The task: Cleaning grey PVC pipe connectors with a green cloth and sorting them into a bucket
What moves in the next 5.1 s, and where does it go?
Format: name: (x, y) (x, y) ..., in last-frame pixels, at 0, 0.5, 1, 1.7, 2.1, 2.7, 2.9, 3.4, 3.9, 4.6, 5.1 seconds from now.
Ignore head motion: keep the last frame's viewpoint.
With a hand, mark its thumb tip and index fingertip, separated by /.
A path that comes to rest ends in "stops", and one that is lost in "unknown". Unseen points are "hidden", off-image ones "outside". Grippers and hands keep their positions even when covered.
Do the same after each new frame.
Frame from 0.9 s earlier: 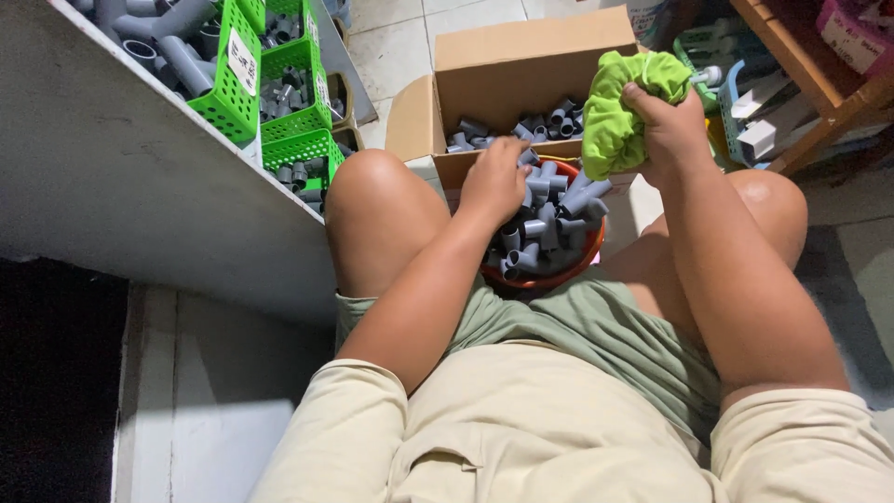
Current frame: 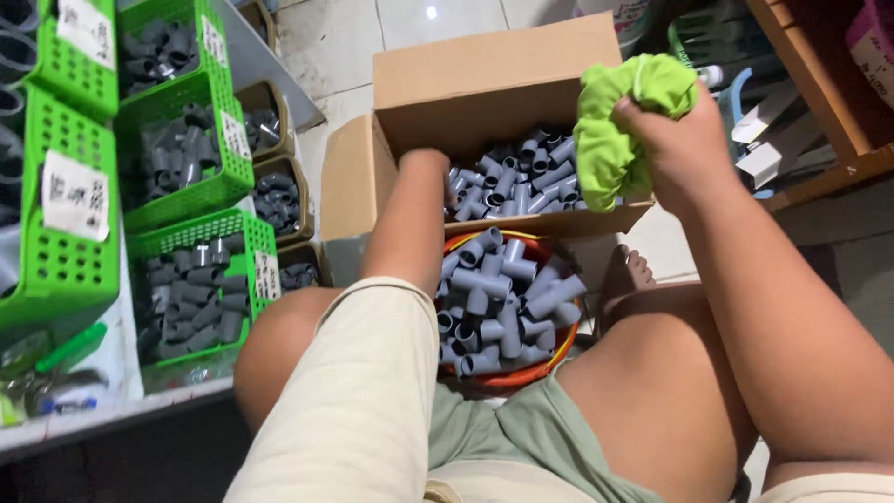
green cloth: (622, 123) (614, 129) (633, 117) (484, 298) (482, 307) (468, 309) (528, 257) (475, 302) (509, 259) (516, 277) (522, 271)
grey PVC tee connector: hidden (453, 141) (467, 105) (495, 207) (502, 186) (501, 210) (499, 210) (515, 193) (487, 225) (484, 204) (485, 237)
left hand: (441, 182)/(436, 168) (460, 157)/(451, 115) (446, 137)/(452, 62) (502, 241)/(498, 176) (504, 220)/(500, 157) (509, 232)/(509, 174) (497, 203)/(511, 180) (503, 211)/(520, 166) (483, 224)/(509, 186) (481, 220)/(492, 170) (497, 254)/(505, 211)
right hand: (618, 105)/(643, 78) (609, 109)/(626, 87) (620, 104)/(660, 85) (483, 282)/(483, 279) (467, 293)/(461, 282) (477, 294)/(481, 279) (502, 260)/(515, 241) (476, 286)/(463, 271) (503, 259)/(487, 235) (505, 270)/(509, 257) (523, 258)/(530, 240)

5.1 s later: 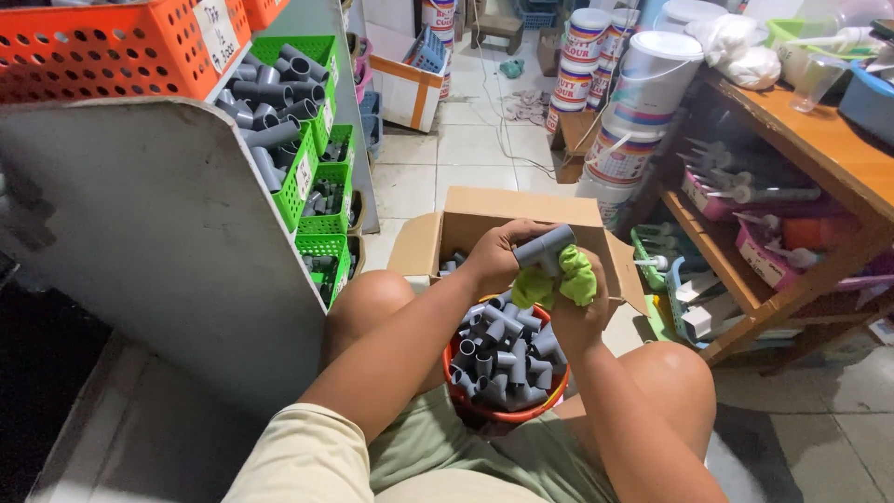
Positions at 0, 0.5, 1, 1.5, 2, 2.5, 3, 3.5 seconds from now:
green cloth: (559, 281) (546, 298) (581, 292) (533, 284) (552, 263) (529, 281) (543, 268) (562, 270)
grey PVC tee connector: (543, 247) (547, 252) (552, 246) (553, 243) (532, 263) (539, 248) (521, 264) (536, 258)
left hand: (547, 262)/(560, 229) (553, 261)/(562, 223) (531, 247)/(552, 224) (541, 254)/(550, 236) (525, 260)/(525, 252) (518, 265)/(524, 254) (519, 262)/(523, 256) (516, 260)/(542, 255)
right hand: (560, 272)/(567, 258) (552, 279)/(548, 266) (594, 265)/(562, 258) (525, 282)/(523, 262) (539, 274)/(544, 245) (533, 280)/(528, 255) (534, 278)/(538, 250) (559, 273)/(562, 252)

